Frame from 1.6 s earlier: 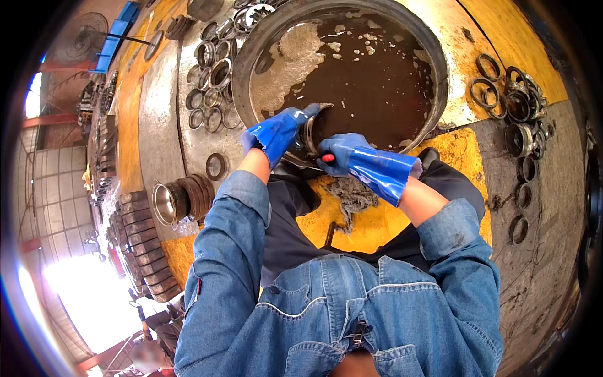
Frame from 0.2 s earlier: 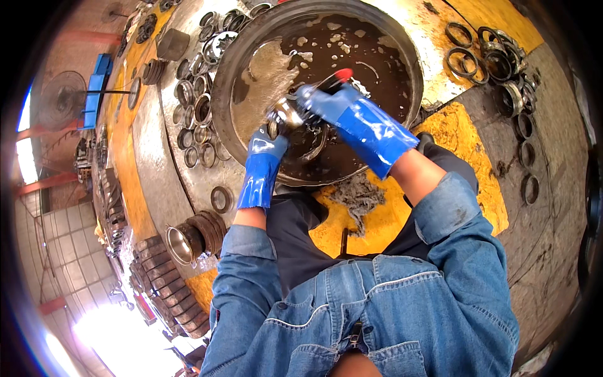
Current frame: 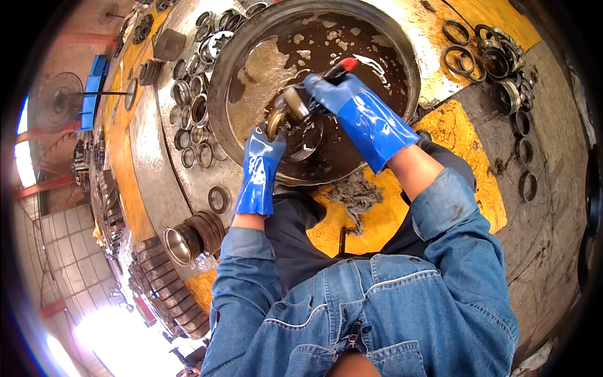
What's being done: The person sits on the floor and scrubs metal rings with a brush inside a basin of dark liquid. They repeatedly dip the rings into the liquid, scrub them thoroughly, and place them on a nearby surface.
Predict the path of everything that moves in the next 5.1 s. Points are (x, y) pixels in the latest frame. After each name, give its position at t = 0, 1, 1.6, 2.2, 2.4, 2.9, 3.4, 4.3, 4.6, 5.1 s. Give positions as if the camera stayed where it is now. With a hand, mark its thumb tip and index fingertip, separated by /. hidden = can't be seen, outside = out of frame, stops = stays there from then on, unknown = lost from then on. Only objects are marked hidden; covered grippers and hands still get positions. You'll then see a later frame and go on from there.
brush with red-tipped black handle: (325, 80) (331, 115) (374, 118) (382, 119) stops
wide steel bearing ring: (288, 111) (294, 118) (291, 128) (319, 143) (316, 145) (318, 145) (325, 141) (319, 145) stops
left hand: (281, 131)/(269, 130) (289, 120)/(272, 117) (280, 135)/(285, 127) (305, 152)/(314, 135) (304, 152)/(314, 138) (303, 140)/(317, 138) (310, 145)/(321, 133) (305, 148)/(316, 135) stops
right hand: (307, 88)/(321, 94) (314, 115)/(327, 124) (363, 116)/(371, 112) (370, 120)/(382, 114) stops

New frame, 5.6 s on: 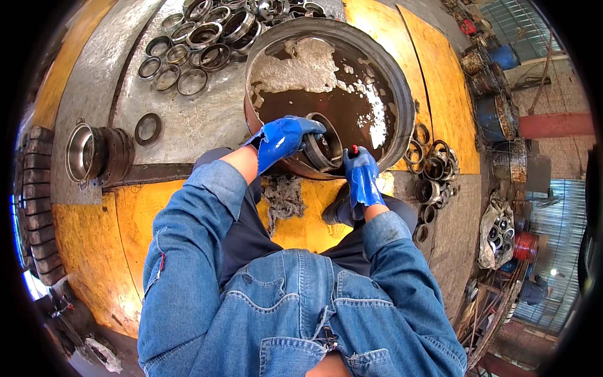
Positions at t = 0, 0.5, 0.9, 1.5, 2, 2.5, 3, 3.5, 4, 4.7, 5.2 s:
brush with red-tipped black handle: (353, 153) (353, 153) (353, 153) (353, 153) (352, 154) (344, 155) (338, 150) (376, 131) (420, 133) (425, 137) (424, 137)
wide steel bearing ring: (322, 142) (322, 143) (321, 143) (322, 143) (321, 142) (323, 39) hidden hidden hidden hidden hidden
left hand: (314, 130)/(324, 136) (307, 137)/(325, 132) (308, 139)/(325, 132) (308, 138)/(325, 132) (306, 136)/(324, 134) (326, 29)/(324, 34) (316, 101)/(313, 104) (319, 111)/(303, 95) (347, 98)/(336, 90) (340, 98)/(341, 91) (358, 108)/(347, 104)
right hand: (348, 150)/(354, 154) (348, 149)/(354, 154) (348, 149)/(354, 154) (348, 150)/(354, 154) (347, 150)/(354, 155) (341, 151)/(348, 155) (337, 148)/(344, 152) (376, 125)/(372, 128) (423, 125)/(413, 128) (430, 129)/(416, 131) (430, 132)/(416, 133)

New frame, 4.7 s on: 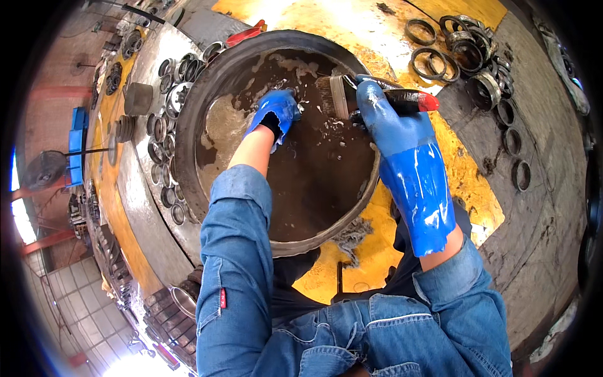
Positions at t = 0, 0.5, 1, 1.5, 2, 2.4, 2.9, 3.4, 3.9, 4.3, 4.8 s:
brush with red-tipped black handle: (377, 98) (376, 98) (378, 97) (389, 90) (389, 86) (366, 86) (310, 139) (296, 176) (305, 152) (314, 148) (300, 153)
wide brass-tinted metal ring: hidden hidden hidden hidden hidden (300, 143) (275, 207) (282, 208) (284, 201) stops
left hand: (295, 113)/(291, 102) (307, 116)/(299, 118) (307, 113)/(301, 121) (315, 134)/(318, 128) (322, 134)/(320, 123) (312, 147)/(308, 134) (283, 196)/(280, 180) (275, 198)/(272, 183) (268, 198)/(267, 184) (264, 199)/(265, 184) (261, 195)/(263, 184)
right hand: (367, 85)/(360, 101) (371, 88)/(367, 100) (388, 91)/(380, 104) (386, 84)/(379, 98) (387, 76)/(379, 93) (355, 78)/(355, 88) (299, 142)/(309, 141) (283, 183)/(294, 181) (294, 150)/(308, 152) (300, 151)/(316, 151) (284, 156)/(302, 152)

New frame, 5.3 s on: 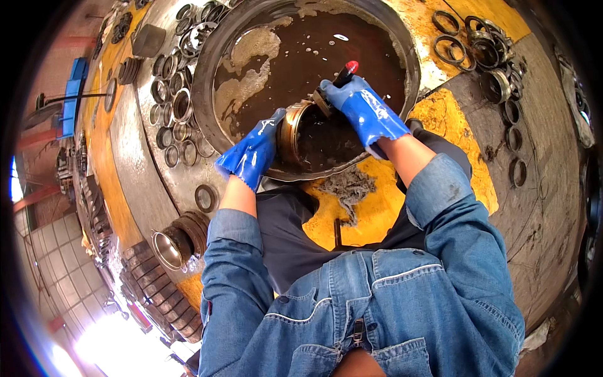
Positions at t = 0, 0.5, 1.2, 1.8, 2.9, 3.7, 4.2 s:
brush with red-tipped black handle: (333, 89) (314, 145) (329, 136) (319, 117) (311, 131) (322, 125) (311, 116)
left hand: (280, 118)/(285, 117) (281, 113)/(288, 118) (297, 127)/(296, 112) (293, 128)/(293, 113) (272, 122)/(276, 122) (265, 122)/(273, 125) (259, 112)/(271, 119)
right hand: (323, 83)/(334, 90) (308, 144)/(305, 134) (328, 133)/(326, 125) (317, 126)/(324, 121) (316, 134)/(316, 125) (321, 137)/(328, 129) (304, 102)/(297, 106)

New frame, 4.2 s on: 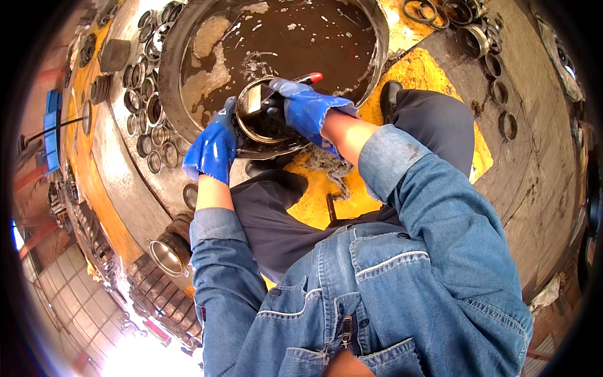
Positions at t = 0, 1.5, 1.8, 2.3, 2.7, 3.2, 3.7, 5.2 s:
brush with red-tipped black handle: (281, 91) (272, 85) (289, 68) (274, 92) (274, 106) (276, 126) (289, 113) (290, 84)
wide brass-tinted metal ring: (265, 110) (273, 111) (273, 109) (266, 110) (266, 112) (272, 109) (276, 109) (283, 109)
left hand: (229, 98)/(243, 104) (235, 97)/(244, 98) (241, 104)/(240, 100) (237, 114)/(235, 104) (239, 98)/(252, 96) (241, 109)/(243, 102) (241, 115)/(247, 101) (249, 108)/(254, 95)
right hand: (271, 78)/(264, 84) (258, 90)/(269, 84) (278, 70)/(293, 74) (266, 82)/(262, 88) (266, 104)/(271, 109) (275, 126)/(266, 118) (277, 113)/(275, 107) (278, 77)/(275, 87)

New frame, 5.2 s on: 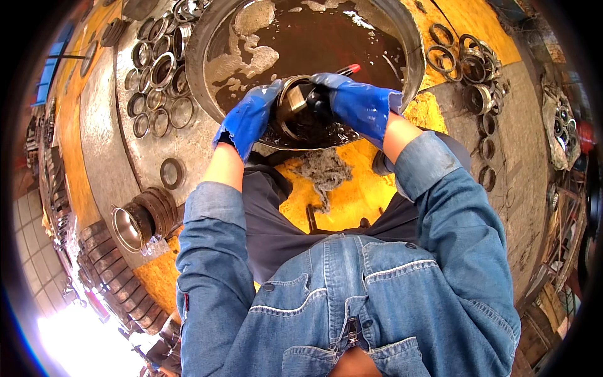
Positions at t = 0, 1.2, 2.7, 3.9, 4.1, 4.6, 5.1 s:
brush with red-tipped black handle: (318, 89) (290, 97) (297, 90) (298, 107) (291, 108) (307, 100) (301, 99)
wide brass-tinted metal ring: (301, 109) (286, 96) (286, 108) (291, 107) stops
left hand: (268, 98)/(276, 87) (264, 95)/(270, 96) (251, 103)/(267, 91) (258, 100)/(276, 83) (255, 102)/(275, 84) stops
right hand: (310, 78)/(302, 86) (299, 97)/(283, 79) (292, 98)/(300, 97) (288, 116)/(287, 110) (293, 108)/(289, 105) (295, 97)/(290, 100) (297, 88)/(290, 93)

